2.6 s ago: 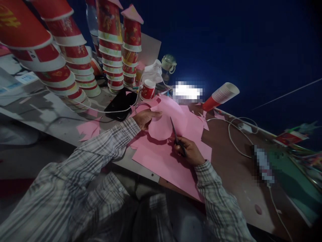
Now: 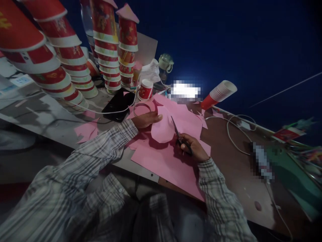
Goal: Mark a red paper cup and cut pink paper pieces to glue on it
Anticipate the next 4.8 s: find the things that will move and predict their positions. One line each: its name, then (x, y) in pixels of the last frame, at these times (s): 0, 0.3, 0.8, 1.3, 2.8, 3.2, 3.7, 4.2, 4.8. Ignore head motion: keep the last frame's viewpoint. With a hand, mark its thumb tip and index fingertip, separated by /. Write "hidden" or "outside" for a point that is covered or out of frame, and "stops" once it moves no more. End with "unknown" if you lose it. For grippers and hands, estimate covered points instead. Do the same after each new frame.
round pink paper piece: (163, 128) (167, 122) (166, 123) hidden (161, 130) (161, 131) (162, 133) (161, 135) (157, 139)
left hand: (164, 114)/(163, 115) (170, 120)/(169, 114) (166, 120)/(165, 119) unknown
right hand: (180, 145)/(175, 139) (173, 139)/(173, 133) (179, 144)/(173, 135) (180, 140)/(176, 136) (179, 145)/(170, 139) (179, 146)/(171, 141) (178, 146)/(172, 141) (178, 148)/(172, 144) (179, 151)/(171, 146)

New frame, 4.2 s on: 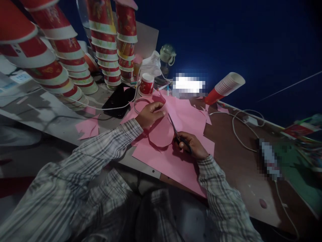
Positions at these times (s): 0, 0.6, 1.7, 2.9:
black-handled scissors: (177, 134) (177, 138) (176, 139) (175, 141)
round pink paper piece: (162, 131) (158, 135) (156, 137) (154, 139)
left hand: (167, 113)/(163, 112) (170, 115)/(159, 117) (170, 116)/(158, 117) (171, 118)/(157, 119)
right hand: (179, 144)/(173, 140) (181, 148)/(172, 142) (179, 150)/(171, 144) (179, 154)/(172, 147)

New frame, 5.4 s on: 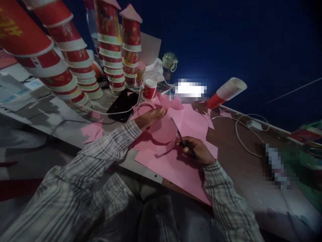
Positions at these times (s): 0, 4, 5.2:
black-handled scissors: (182, 139) (209, 129) (201, 127)
round pink paper piece: (164, 128) (166, 120) (180, 129)
left hand: (168, 111)/(166, 117) (167, 107)/(168, 109) (181, 134)/(178, 130)
right hand: (182, 150)/(177, 143) (210, 129)/(201, 125) (189, 131)/(194, 125)

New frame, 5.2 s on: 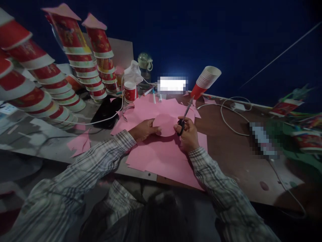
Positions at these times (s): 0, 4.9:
black-handled scissors: (184, 119) (175, 125)
round pink paper piece: (165, 125) (157, 122)
left hand: (164, 130)/(163, 127) (154, 126)/(152, 124)
right hand: (173, 126)/(178, 118) (174, 131)/(171, 127)

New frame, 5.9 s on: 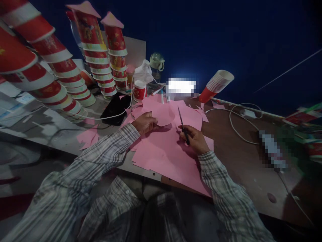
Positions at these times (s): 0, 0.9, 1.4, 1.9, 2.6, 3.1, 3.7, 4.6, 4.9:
round pink paper piece: (162, 123) (173, 130) (165, 124) (164, 122) (164, 124) (164, 123) (165, 123) (162, 117) (159, 114)
left hand: (160, 121)/(160, 117) (172, 127)/(170, 127) (164, 121)/(154, 123) (161, 119)/(151, 121) (162, 120)/(153, 122) (162, 120)/(152, 122) (163, 120)/(153, 122) (160, 116)/(153, 116) (160, 115)/(154, 115)
right hand: (179, 133)/(178, 128) (179, 131)/(182, 122) (180, 132)/(180, 128) (177, 135)/(176, 131) (177, 135)/(174, 132) unknown

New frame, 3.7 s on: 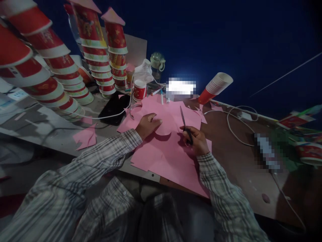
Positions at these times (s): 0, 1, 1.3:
round pink paper piece: (165, 124) (162, 118) (159, 115)
left hand: (163, 121)/(152, 123) (160, 116)/(153, 117) (160, 116)/(153, 116)

